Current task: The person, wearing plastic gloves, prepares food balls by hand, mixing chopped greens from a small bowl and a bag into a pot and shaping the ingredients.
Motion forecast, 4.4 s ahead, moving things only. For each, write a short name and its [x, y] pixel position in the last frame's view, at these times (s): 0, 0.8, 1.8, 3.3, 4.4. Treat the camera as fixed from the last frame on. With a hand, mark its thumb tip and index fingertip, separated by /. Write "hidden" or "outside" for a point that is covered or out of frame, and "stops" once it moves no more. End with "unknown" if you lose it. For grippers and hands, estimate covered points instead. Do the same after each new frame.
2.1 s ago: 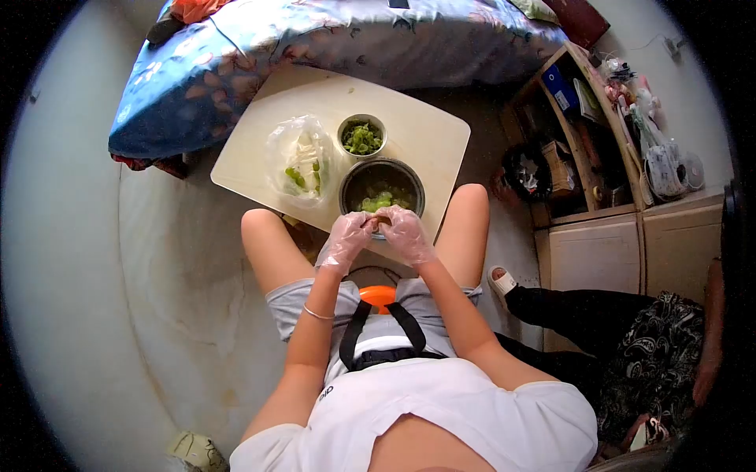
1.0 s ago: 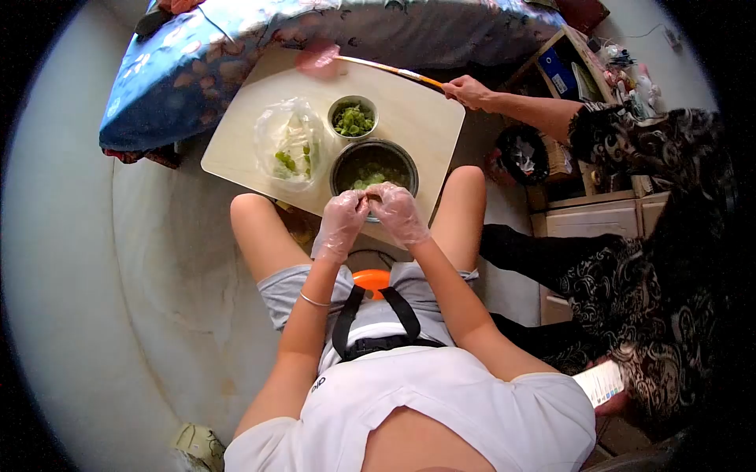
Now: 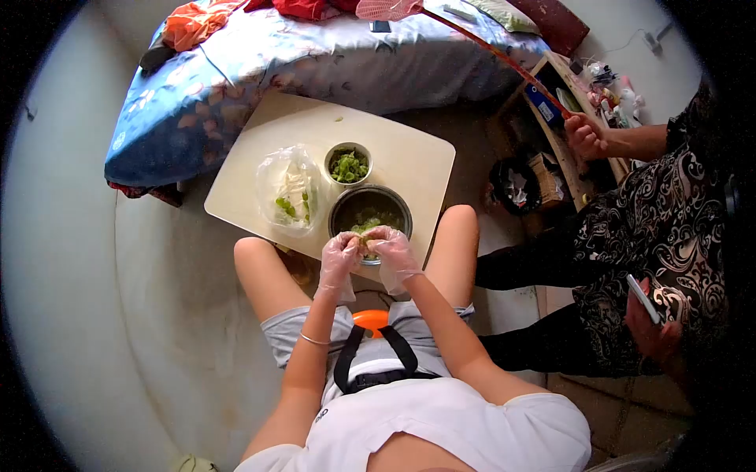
green grape: [364, 242] [373, 229] [381, 218] [371, 236] [371, 231]
left hand: [357, 238]/[360, 237] [347, 212]/[351, 208] [373, 214]/[373, 211] [367, 236]/[366, 235] [358, 235]/[362, 235]
right hand: [368, 243]/[366, 235] [383, 225]/[375, 219] [384, 225]/[382, 213] [374, 240]/[374, 231] [382, 233]/[376, 224]

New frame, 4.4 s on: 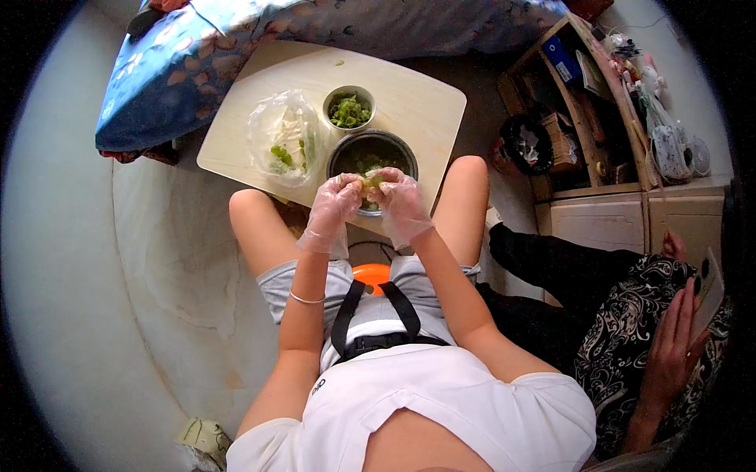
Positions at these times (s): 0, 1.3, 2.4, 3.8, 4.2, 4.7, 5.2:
green grape: [372, 181] [367, 198] stops
left hand: [358, 184]/[362, 184] [359, 202]/[359, 196] [367, 205]/[363, 202] [363, 202]/[364, 204] [358, 199]/[362, 202] stops
right hand: [383, 184]/[377, 174] [381, 203]/[371, 189] [375, 207]/[372, 196] [376, 205]/[368, 194] [369, 198]/[366, 192] [370, 202]/[367, 193] [372, 194]/[370, 187]

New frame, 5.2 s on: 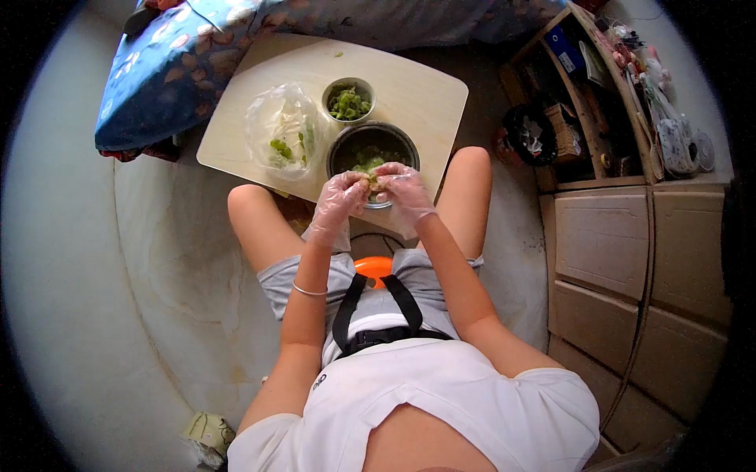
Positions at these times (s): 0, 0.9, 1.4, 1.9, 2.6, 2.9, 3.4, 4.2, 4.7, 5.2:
green grape: [373, 181] [388, 187] [388, 188] [378, 173] [371, 183] stops
left hand: [363, 182]/[367, 183] [343, 95]/[341, 95] [345, 91]/[345, 88] [370, 172]/[376, 160] [370, 189]/[370, 177] [372, 188]/[373, 177] [368, 183]/[371, 182] [367, 181]/[372, 186] [367, 183]/[371, 187] [371, 182]/[368, 173]

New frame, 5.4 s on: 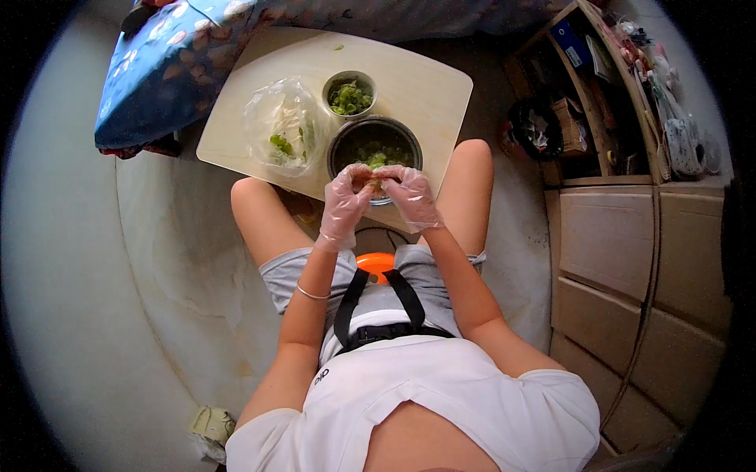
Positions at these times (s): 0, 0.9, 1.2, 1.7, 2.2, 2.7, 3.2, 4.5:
left hand: [374, 185]/[371, 174] [367, 184]/[359, 167] [369, 186]/[372, 180] [367, 183]/[374, 176] [355, 179]/[363, 169] [359, 173]/[360, 167] [357, 179]/[356, 173] [294, 145]/[293, 146]
right hand: [384, 181]/[378, 175] [384, 181]/[377, 174] [384, 181]/[378, 174] [384, 178]/[378, 171] [402, 170]/[395, 158] [407, 169]/[402, 157] [386, 88]/[380, 84] [392, 167]/[386, 159]

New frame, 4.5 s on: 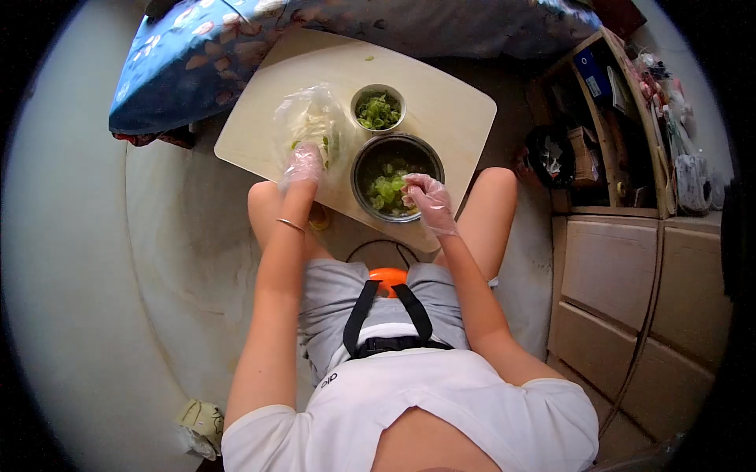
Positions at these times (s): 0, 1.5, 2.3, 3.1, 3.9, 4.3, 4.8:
left hand: [314, 153]/[312, 154] [395, 195]/[396, 187] [397, 198]/[394, 193] [383, 194]/[384, 190] [389, 197]/[394, 188] stops
right hand: [411, 188]/[406, 179] [401, 197]/[399, 185] [404, 199]/[402, 193] stops

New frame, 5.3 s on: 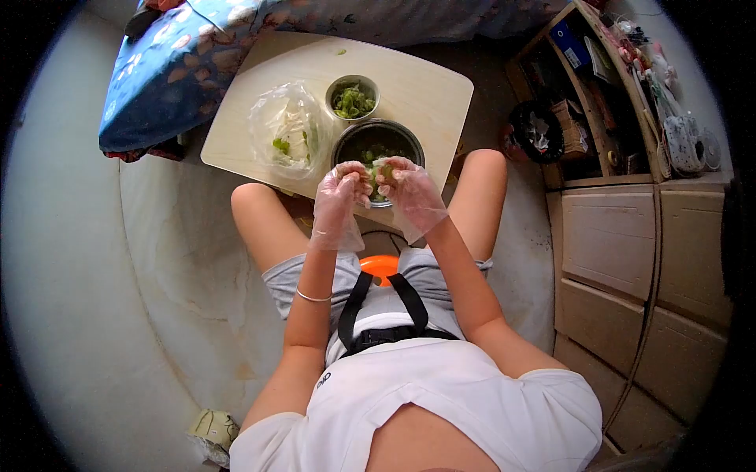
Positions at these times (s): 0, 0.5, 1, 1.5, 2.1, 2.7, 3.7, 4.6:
left hand: [356, 174]/[363, 169] [368, 176]/[369, 170] [370, 184]/[373, 172] [370, 181]/[369, 174] [366, 176]/[371, 174] [363, 176]/[369, 176] [344, 169]/[351, 165] [367, 181]/[367, 174]
right hand: [398, 170]/[383, 162] [385, 175]/[381, 167] [383, 181]/[382, 173] [383, 183]/[380, 175] [380, 178]/[377, 171] [377, 179]/[375, 169] [384, 175]/[376, 168] [377, 181]/[375, 173]

